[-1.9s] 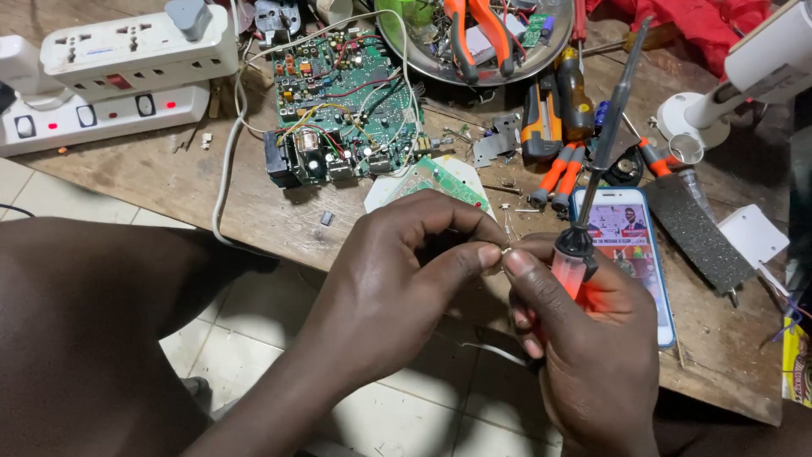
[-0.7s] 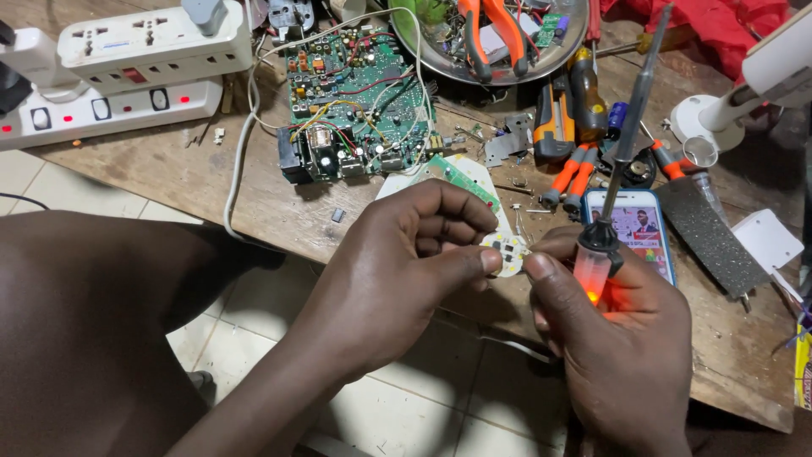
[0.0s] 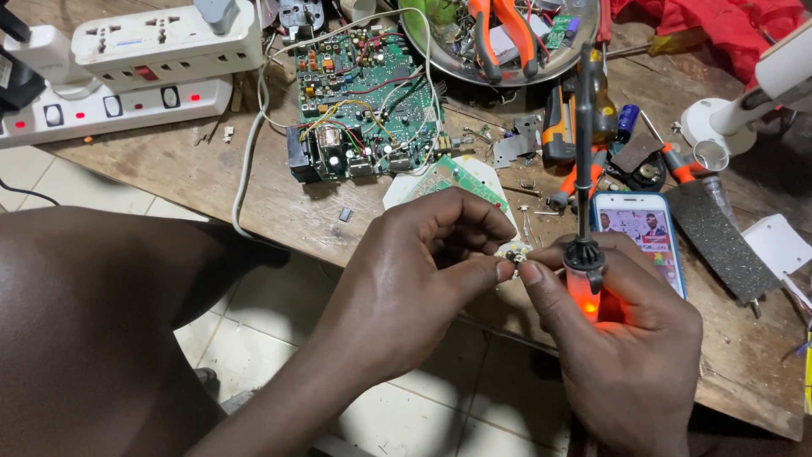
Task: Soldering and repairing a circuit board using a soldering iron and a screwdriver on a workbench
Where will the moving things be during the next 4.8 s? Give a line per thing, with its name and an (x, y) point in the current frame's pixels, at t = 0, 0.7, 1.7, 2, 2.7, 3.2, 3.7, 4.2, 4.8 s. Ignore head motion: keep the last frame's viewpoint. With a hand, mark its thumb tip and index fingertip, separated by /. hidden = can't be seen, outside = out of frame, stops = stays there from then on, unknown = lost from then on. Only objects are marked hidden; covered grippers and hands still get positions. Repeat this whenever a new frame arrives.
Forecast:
soldering iron with glowing red handle: (584, 254) (580, 245) (595, 240) (612, 237) (617, 235) (607, 238) (605, 240) (629, 234) (624, 234)
left hand: (502, 276)/(509, 250) (501, 272)/(516, 256) (507, 286)/(522, 271) (528, 288)/(538, 255) (508, 267)/(525, 240) (505, 262)/(518, 236) (511, 271)/(527, 241) (520, 268)/(530, 238) (521, 271)/(527, 241)
right hand: (532, 281)/(536, 268) (527, 277)/(524, 279) (523, 289)/(529, 282) (533, 284)/(543, 273) (536, 277)/(545, 266) (532, 275)/(531, 264) (532, 278)/(536, 274) (546, 275)/(551, 268) (550, 269)/(550, 265)

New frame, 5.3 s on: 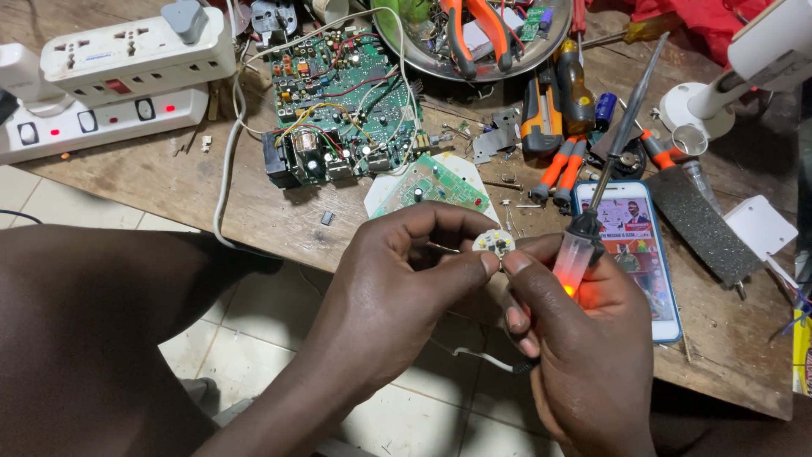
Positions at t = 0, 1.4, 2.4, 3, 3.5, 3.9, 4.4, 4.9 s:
soldering iron with glowing red handle: (584, 227) (580, 223) (599, 305) (570, 311) (571, 314) (564, 320) (554, 320) (529, 325)
small round white LED board: (494, 246) (480, 248) (414, 206) (419, 214) (423, 222) (422, 227) (417, 225) (406, 224)
left hand: (482, 269)/(495, 239) (470, 266)/(483, 234) (404, 223)/(417, 184) (410, 230)/(428, 202) (412, 237)/(433, 209) (409, 239)/(433, 217) (400, 241)/(424, 214) (395, 240)/(413, 213)
right hand: (515, 269)/(515, 259) (512, 272)/(519, 259) (608, 339)/(577, 303) (580, 348)/(554, 335) (582, 345)/(554, 346) (578, 337)/(561, 378) (564, 342)/(569, 387) (534, 353)/(542, 382)

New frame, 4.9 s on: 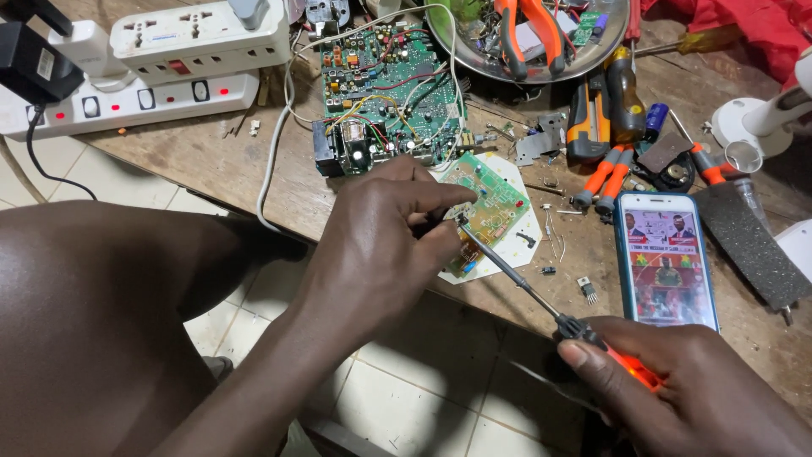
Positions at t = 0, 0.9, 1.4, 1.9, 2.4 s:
soldering iron with glowing red handle: (571, 328) (555, 325) (550, 321) (559, 314) (591, 312)
small round white LED board: (459, 215) (447, 210) (445, 205) (444, 194) (447, 191)
left hand: (448, 230)/(466, 204) (436, 227)/(454, 202) (439, 225)/(451, 208) (435, 218)/(448, 187) (435, 209)/(454, 177)
right hand: (576, 356)/(581, 387) (562, 369)/(562, 354) (556, 364)/(562, 366) (565, 362)/(574, 334) (590, 356)/(583, 352)

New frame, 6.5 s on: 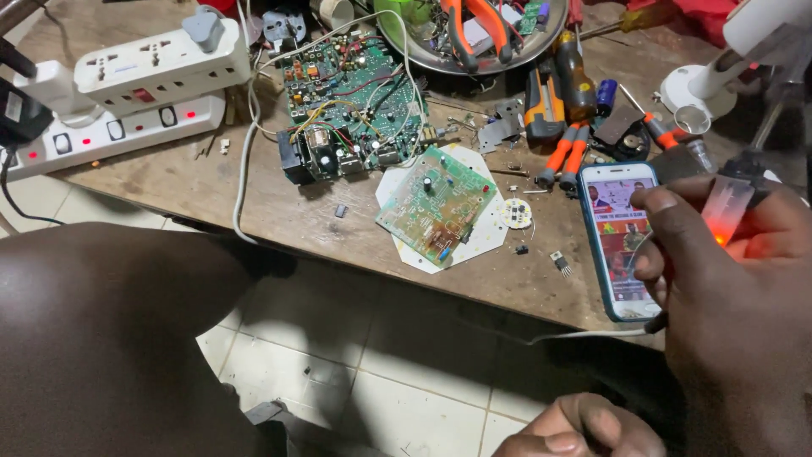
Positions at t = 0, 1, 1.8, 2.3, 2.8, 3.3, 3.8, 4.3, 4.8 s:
soldering iron with glowing red handle: (742, 171) (740, 169) (585, 227) (602, 215) (655, 204) (600, 218) (547, 254) (534, 255) (543, 247)
small black chip with metal tab and legs: (560, 261) (560, 261) (560, 261) (549, 250) (546, 234) (488, 178) (380, 139) (398, 138) (408, 149)
left hand: (605, 441)/(611, 421) (558, 342)/(563, 342) (433, 161)/(459, 131) (504, 208)/(514, 203) (528, 221)/(537, 214) (468, 184)/(471, 178) (369, 161)/(381, 134) (391, 166)/(405, 143) (400, 173)/(410, 146)
right hand: (664, 201)/(675, 195) (664, 203)/(654, 203) (567, 280)/(592, 264) (564, 278)/(578, 269) (575, 257)/(604, 247) (559, 259)/(557, 260) (533, 283)/(540, 316) (520, 294)/(534, 280) (527, 285)/(547, 257)

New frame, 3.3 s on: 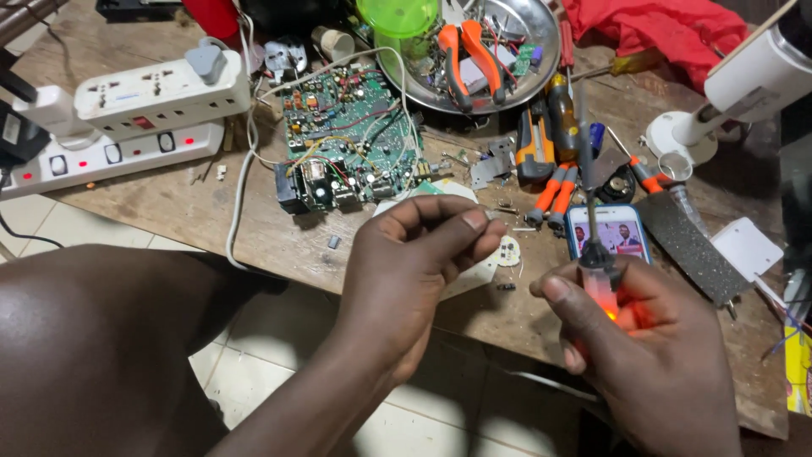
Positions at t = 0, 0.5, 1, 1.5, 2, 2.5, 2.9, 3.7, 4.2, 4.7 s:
soldering iron with glowing red handle: (596, 258) (545, 289) (531, 289) (540, 282) (532, 289) stops
small black chip with metal tab and legs: (491, 216) (389, 173) (407, 174) (416, 186) (414, 177) (414, 179) (415, 180) (417, 183) (415, 188) (416, 190)
left hand: (471, 222)/(474, 214) (378, 195)/(390, 168) (400, 202)/(413, 180) (408, 209)/(418, 183) (408, 206)/(415, 183) (407, 204)/(417, 183) (407, 207)/(417, 183) (409, 206)/(416, 192) (408, 211)/(415, 195) (409, 213)/(416, 193)
right hand: (556, 296)/(554, 295) (530, 317)/(536, 349) (517, 327)/(531, 313) (524, 319)/(544, 291) (521, 327)/(536, 297) (523, 326)/(537, 293) (527, 326)/(542, 293) (524, 329)/(544, 293) (528, 327)/(547, 289) (529, 329)/(552, 294)

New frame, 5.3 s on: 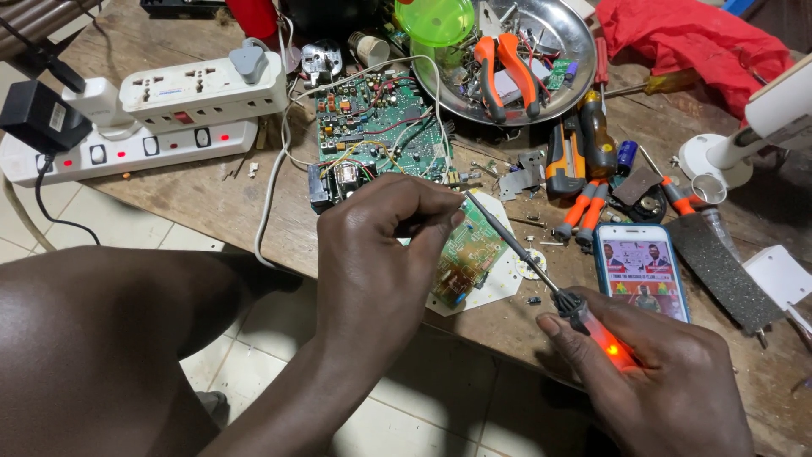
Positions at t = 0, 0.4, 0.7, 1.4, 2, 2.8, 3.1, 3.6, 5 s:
small black chip with metal tab and legs: (462, 203) (464, 196) (460, 186) stops
left hand: (447, 225)/(458, 209) (450, 219)/(457, 207) (445, 204)/(453, 189) (451, 199)/(467, 199) (451, 196)/(470, 207) (454, 204)/(466, 195) (459, 213)/(456, 194) (456, 210)/(450, 194) (455, 208)/(450, 190)
right hand: (557, 342)/(578, 307) (561, 335)/(585, 300) (557, 335)/(565, 319) (556, 343)/(577, 321) (558, 342)/(577, 312) (556, 342)/(578, 315) (557, 339)/(576, 306) (554, 340)/(575, 307) (545, 326)/(559, 327)

